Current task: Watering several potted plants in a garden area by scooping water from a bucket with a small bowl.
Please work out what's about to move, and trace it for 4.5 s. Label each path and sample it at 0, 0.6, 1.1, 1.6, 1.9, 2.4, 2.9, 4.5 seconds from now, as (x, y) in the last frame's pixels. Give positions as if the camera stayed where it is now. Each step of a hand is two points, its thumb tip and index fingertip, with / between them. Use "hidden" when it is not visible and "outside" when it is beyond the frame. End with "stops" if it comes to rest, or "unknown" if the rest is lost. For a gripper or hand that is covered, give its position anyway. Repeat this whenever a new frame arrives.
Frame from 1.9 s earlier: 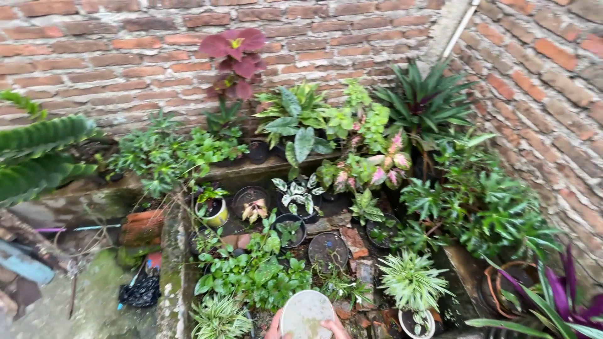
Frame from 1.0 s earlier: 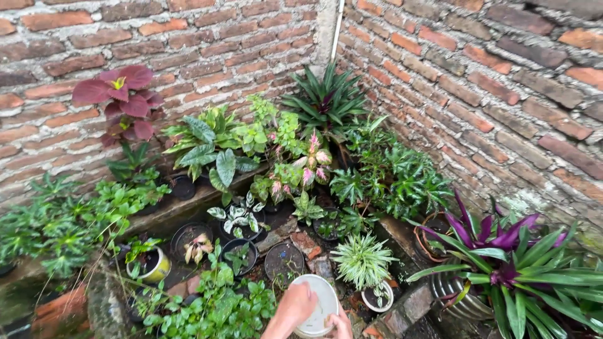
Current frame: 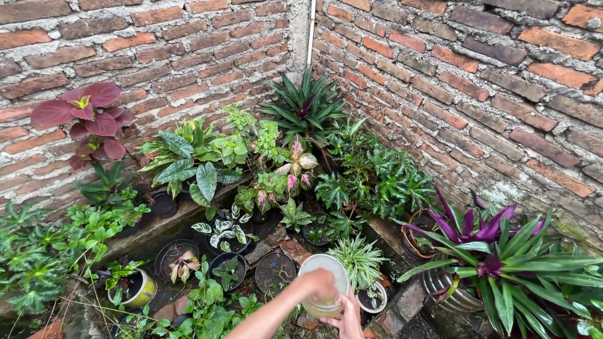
round translucent plastic tub: (323, 285) (321, 280) (317, 285) (313, 282) (307, 284) (300, 280) stops
left hand: (333, 293)/(331, 296) (288, 148)/(287, 146) (324, 287)/(316, 291) (268, 150)/(276, 145) (301, 284)/(313, 280) (274, 154)/(275, 160) (303, 293)/(303, 294) (252, 128)/(258, 131)
right hand: (335, 299)/(346, 283) (333, 295)/(343, 277) (329, 296)/(336, 278) (322, 297)/(333, 276) (319, 295)/(327, 276) (312, 292)/(319, 272) (313, 296)/(322, 274) (308, 294)/(317, 273)

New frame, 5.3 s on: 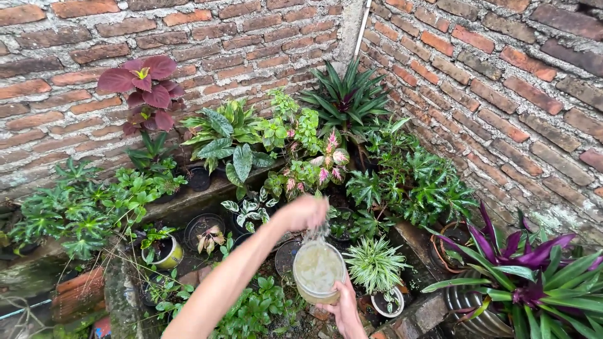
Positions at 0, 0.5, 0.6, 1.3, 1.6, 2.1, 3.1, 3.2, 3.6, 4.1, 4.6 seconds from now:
round translucent plastic tub: (319, 272) (318, 278) (320, 278) (322, 279) (323, 283) (331, 282) (339, 279) (340, 277) (337, 279) stops
left hand: (320, 219)/(324, 222) (325, 253)/(326, 257) (331, 284)/(321, 288) (319, 196)/(322, 201) (325, 292)/(322, 292) (341, 169)/(339, 159) (357, 147)/(353, 131) (368, 168)/(368, 164) (345, 289)/(338, 286) (317, 145)/(320, 139) (336, 285)/(329, 289)
right hand: (330, 287)/(340, 265) (330, 291)/(338, 269) (331, 292)/(331, 279) (334, 294)/(343, 273) (335, 298)/(343, 280) (342, 297)/(353, 276) (350, 296)/(362, 274) (350, 294)/(363, 273) (350, 291)/(361, 277) (348, 297)/(359, 276) (344, 297)/(354, 275)

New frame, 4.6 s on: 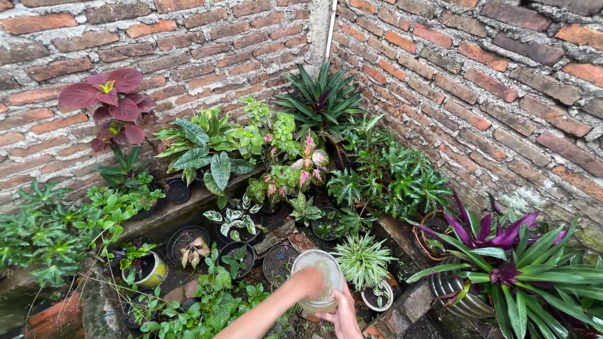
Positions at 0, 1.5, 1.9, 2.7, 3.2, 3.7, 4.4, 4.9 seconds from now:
round translucent plastic tub: (318, 282) (303, 273) (301, 278) (306, 273) (311, 284) (320, 305) (323, 317) (323, 315)
left hand: (321, 285)/(314, 289) (277, 150)/(270, 148) (305, 267)/(307, 266) (285, 132)/(283, 133) (268, 281)/(273, 275) (237, 327)/(233, 332) outside outside
right hand: (328, 295)/(337, 273) (316, 286)/(324, 266) (315, 289)/(322, 270) (318, 285)/(326, 265) (323, 297)/(331, 274) (333, 322)/(338, 298) (337, 338)/(345, 311) (337, 336)/(346, 309)

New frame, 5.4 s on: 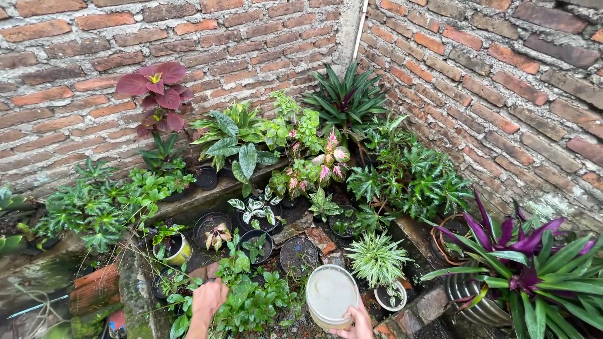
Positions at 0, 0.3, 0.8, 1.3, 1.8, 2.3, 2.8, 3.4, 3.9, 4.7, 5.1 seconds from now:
round translucent plastic tub: (332, 298) (331, 296) (323, 292) (325, 275) (323, 267) (323, 267) (324, 266) (336, 274) (348, 290) (347, 287) (338, 275)
left hand: (225, 285)/(223, 292) (280, 266)/(274, 278) (329, 294)/(318, 295) (317, 160)/(311, 151) (332, 269)/(329, 274) (322, 170)/(318, 173) (329, 270)/(326, 271) (342, 188)/(345, 189) (359, 295)/(361, 299) (355, 301)/(351, 302) (325, 146)/(324, 142)
right hand: (348, 316)/(354, 291) (344, 313)/(352, 289) (335, 305)/(345, 283) (337, 288)/(346, 269) (333, 277)/(346, 260) (335, 279)/(345, 260) (336, 276)/(345, 260) (346, 287)/(358, 267) (360, 302)/(370, 288) (360, 295)/(360, 286) (350, 288)/(358, 268)

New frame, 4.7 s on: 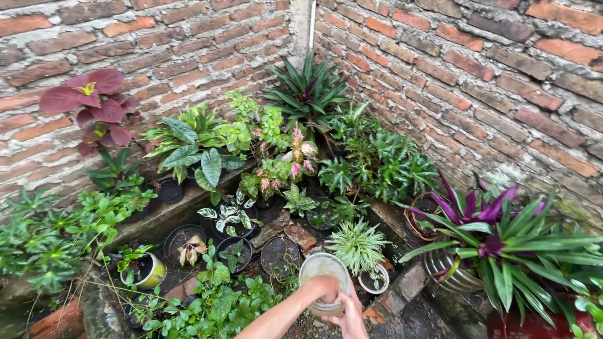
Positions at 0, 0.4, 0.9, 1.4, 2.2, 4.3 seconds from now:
round translucent plastic tub: (324, 284) (314, 274) (301, 267) (297, 262) (276, 290) hidden
left hand: (334, 296)/(330, 298) (283, 145)/(282, 141) (308, 279)/(304, 278) (257, 123)/(255, 115) (258, 288)/(265, 286) unknown
right hand: (338, 291)/(337, 281) (326, 286)/(333, 263) (313, 274)/(320, 256) (309, 273)/(318, 249) (289, 296)/(292, 268) (271, 315)/(273, 316)

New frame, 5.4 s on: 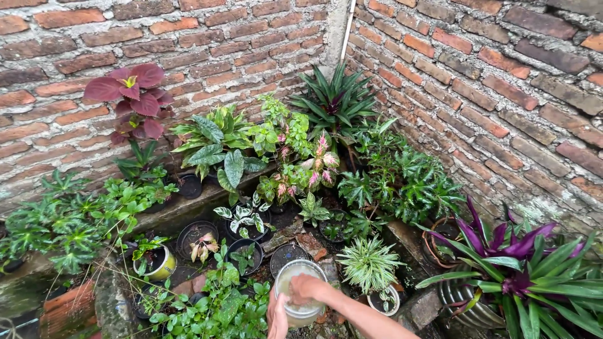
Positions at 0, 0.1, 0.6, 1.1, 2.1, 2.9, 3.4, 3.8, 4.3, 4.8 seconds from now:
round translucent plastic tub: (301, 293) (302, 294) (300, 291) (293, 289) (292, 283) (292, 286) (287, 288) (290, 290) (291, 291) (296, 293)
left hand: (285, 295)/(280, 281) (285, 295)/(280, 283) (282, 295)/(278, 281) (278, 293)/(274, 282) (278, 288)/(275, 277) (275, 292)/(269, 279) (272, 294)/(265, 281) (273, 297)/(267, 283) (275, 296)/(269, 285) (279, 299)/(274, 285)
right hand: (296, 296)/(299, 293) (295, 280)/(295, 281) (300, 201)/(294, 206) (287, 279)/(290, 284) (287, 286)/(285, 287) (281, 282)/(281, 292) (299, 155)/(299, 158) (301, 229)/(293, 235) (291, 236)/(284, 245) (312, 208)/(300, 210)

